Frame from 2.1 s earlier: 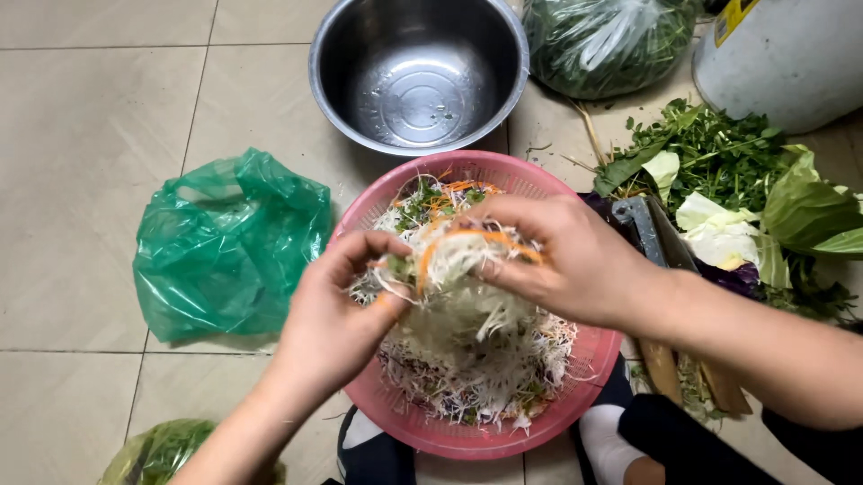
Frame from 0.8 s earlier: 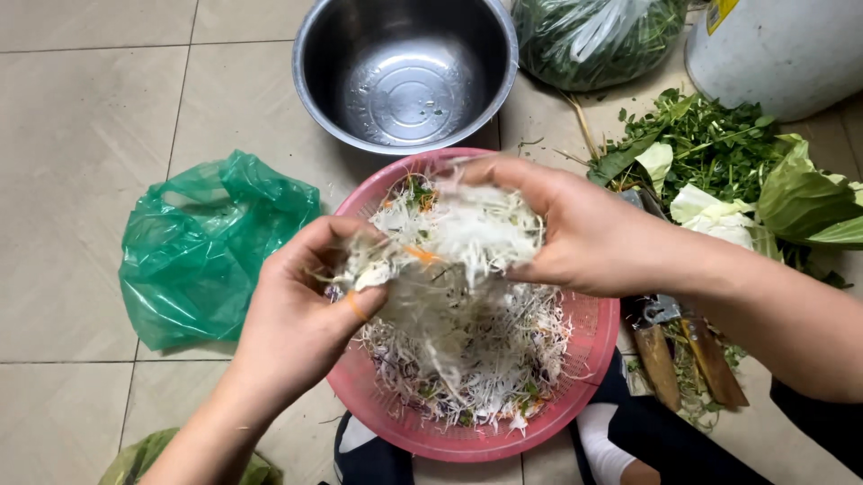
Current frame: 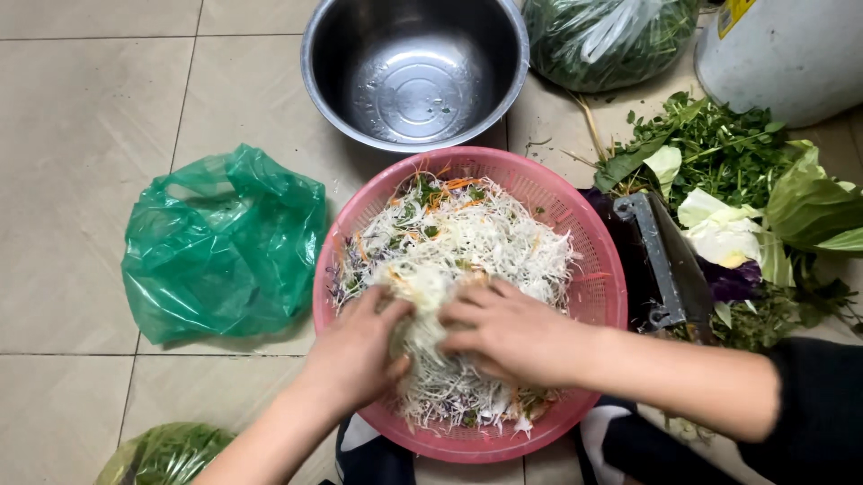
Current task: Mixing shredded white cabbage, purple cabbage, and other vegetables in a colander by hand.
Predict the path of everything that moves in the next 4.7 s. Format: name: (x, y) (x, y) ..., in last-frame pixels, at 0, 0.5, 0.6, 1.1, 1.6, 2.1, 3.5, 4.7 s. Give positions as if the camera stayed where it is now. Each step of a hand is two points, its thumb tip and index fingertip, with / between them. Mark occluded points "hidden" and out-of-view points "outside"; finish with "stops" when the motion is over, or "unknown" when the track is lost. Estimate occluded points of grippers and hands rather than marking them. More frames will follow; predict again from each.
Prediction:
shredded cabbage and vegetable mix: (456, 296) (453, 301) (452, 294) (460, 274) (458, 274) (460, 276) (461, 254) (439, 303)
left hand: (399, 360)/(406, 309) (379, 293)/(358, 280) (373, 263)/(367, 274) (412, 199)/(399, 235) (402, 203)/(389, 253) (427, 215)/(403, 248) (404, 280)/(412, 217) (408, 403)/(412, 349)
right hand: (480, 358)/(448, 337) (498, 245)/(498, 221) (487, 199)/(507, 198) (468, 144)/(485, 185) (468, 190)/(474, 215) (473, 214)/(473, 225) (535, 248)/(516, 222) (466, 270)/(444, 237)

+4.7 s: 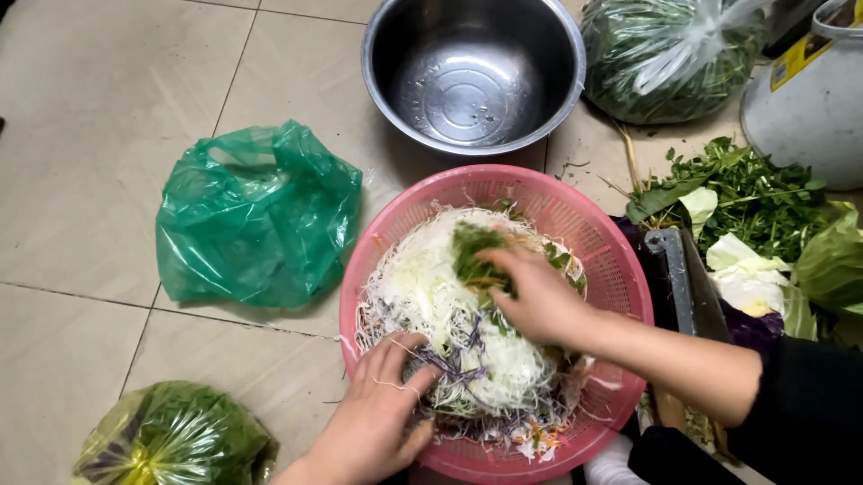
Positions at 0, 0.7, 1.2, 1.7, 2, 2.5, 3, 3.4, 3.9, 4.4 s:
shredded cabbage and vegetable mix: (467, 326) (473, 327) (476, 322) (475, 336) (472, 333) (490, 319) (500, 325) (504, 323) (496, 320) (487, 331)
left hand: (422, 424)/(435, 370) (412, 377)/(415, 333) (391, 331)/(389, 312) (421, 391)/(395, 287) (399, 390)/(458, 330) (440, 301)/(436, 241) (442, 302)/(451, 262) (507, 356)/(480, 239) (430, 264)/(431, 246) (456, 285)/(440, 245)
right hand: (499, 297)/(479, 260) (473, 287)/(444, 253) (511, 418)/(479, 402) (518, 311)/(495, 274) (546, 398)/(500, 330) (562, 295)/(537, 248) (541, 260)/(515, 243) (528, 225)/(507, 213) (539, 224)/(540, 225) (508, 312)/(490, 277)

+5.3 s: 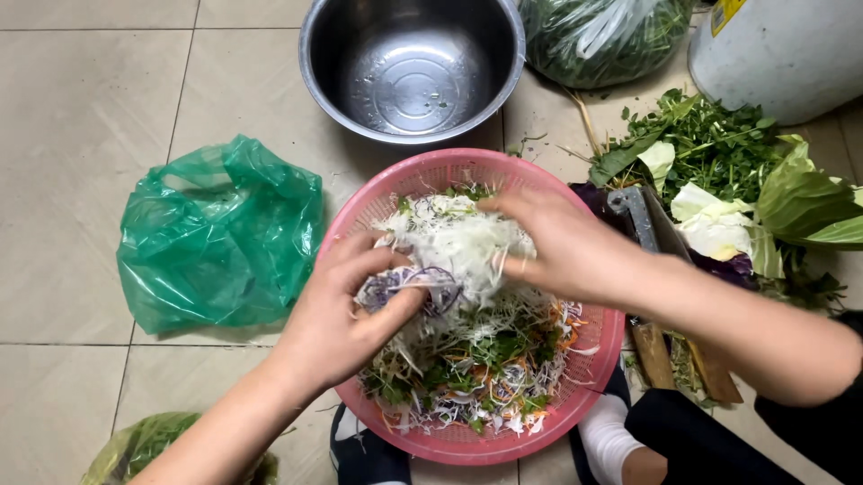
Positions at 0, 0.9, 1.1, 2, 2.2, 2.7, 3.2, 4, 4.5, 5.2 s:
left hand: (418, 298)/(407, 273) (412, 274)/(410, 215) (410, 301)/(406, 224) (426, 303)/(415, 241) (423, 286)/(414, 260) (422, 310)/(412, 271) (406, 344)/(394, 259) (394, 360)/(382, 274) (396, 362)/(379, 275) (416, 273)/(405, 239)
right hand: (505, 269)/(480, 210) (500, 238)/(478, 209) (523, 238)/(484, 203) (500, 286)/(483, 256) (500, 251)/(498, 245) (525, 261)/(466, 221) (504, 281)/(485, 238) (503, 288)/(506, 236) (449, 299)/(428, 270) (471, 323)/(445, 293)

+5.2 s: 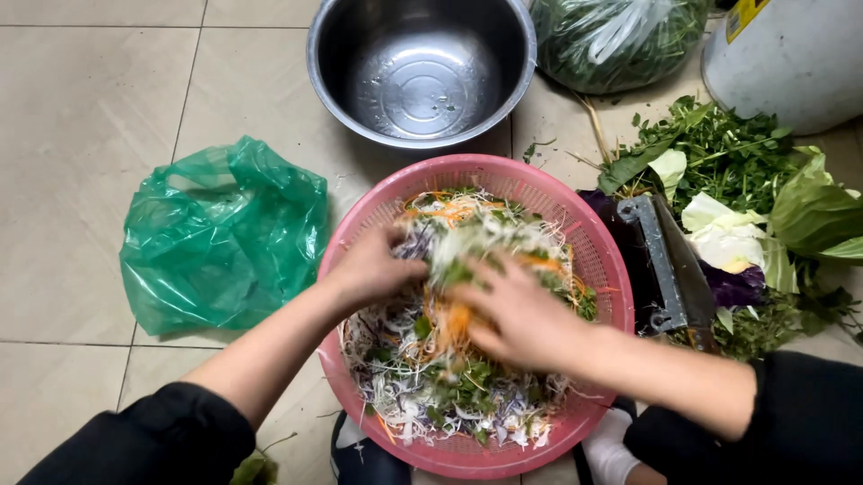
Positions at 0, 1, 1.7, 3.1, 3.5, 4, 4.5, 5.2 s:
left hand: (420, 276)/(410, 240) (393, 336)/(383, 278) (393, 360)/(385, 284) (387, 366)/(379, 275) (410, 335)/(402, 292) (389, 280)/(380, 240) (416, 318)/(414, 267) (427, 424)/(399, 297)
right hand: (477, 329)/(450, 297) (455, 325)/(436, 292) (465, 314)/(449, 272) (500, 273)/(513, 243) (468, 325)/(435, 304) (503, 252)/(516, 225) (460, 291)/(444, 254) (513, 403)/(527, 276)

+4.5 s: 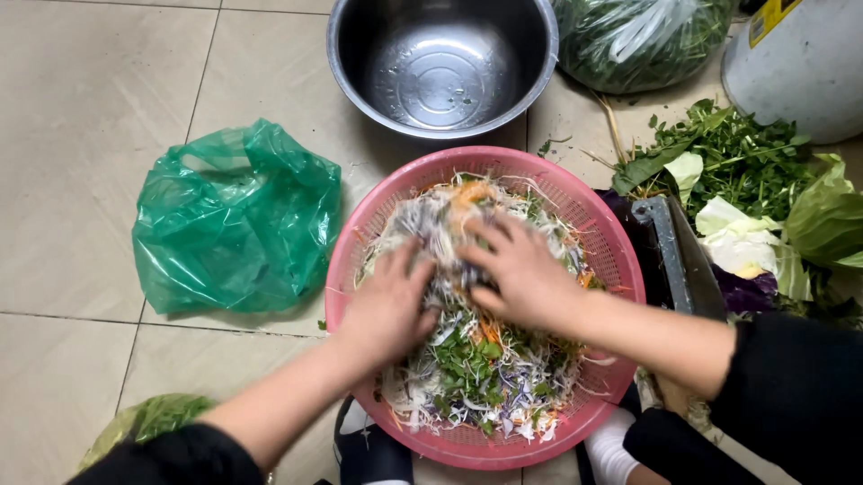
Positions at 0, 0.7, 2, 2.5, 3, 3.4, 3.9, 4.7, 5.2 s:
left hand: (428, 312)/(428, 260) (435, 418)/(411, 290) (462, 290)/(451, 209) (395, 313)/(399, 291) (363, 353)/(355, 344) (418, 326)/(408, 335) (364, 325)/(362, 326) (339, 419)/(335, 430) (344, 415)/(329, 420)
right hand: (474, 287)/(460, 249) (523, 401)/(541, 275) (542, 287)/(501, 218) (541, 290)/(499, 246) (528, 307)/(501, 286) (523, 314)/(501, 292) (519, 299)/(501, 281) stops

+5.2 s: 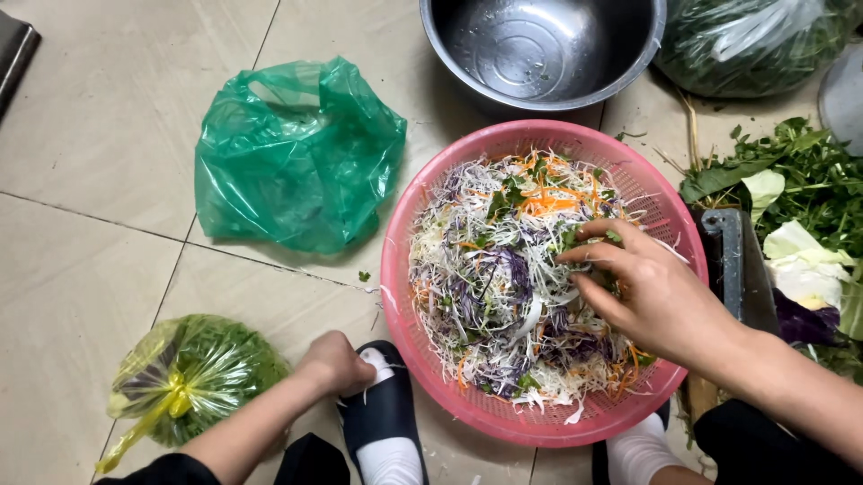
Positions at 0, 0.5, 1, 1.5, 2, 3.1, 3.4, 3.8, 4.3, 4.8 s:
shredded cabbage and vegetable mix: (523, 279) (522, 279) (523, 277) (536, 283) (528, 283) (538, 285) (540, 257) (530, 258) (527, 267) (536, 251)
left hand: (364, 374)/(349, 377) (367, 382)/(358, 381) (435, 261)/(435, 251) (436, 288)/(446, 244) (464, 376)/(456, 331) (478, 224)/(439, 242) (501, 164)/(460, 202) (493, 187)/(445, 213) (487, 234)/(461, 235) (496, 242)/(506, 205)
right hand: (584, 288)/(569, 265) (589, 282)/(573, 261) (592, 273)/(582, 246) (509, 284)/(499, 242) (583, 362)/(570, 333) (608, 203)/(612, 203) (573, 155)/(572, 191) (556, 170)/(560, 199) (537, 214)/(540, 218) (574, 256)/(560, 224)

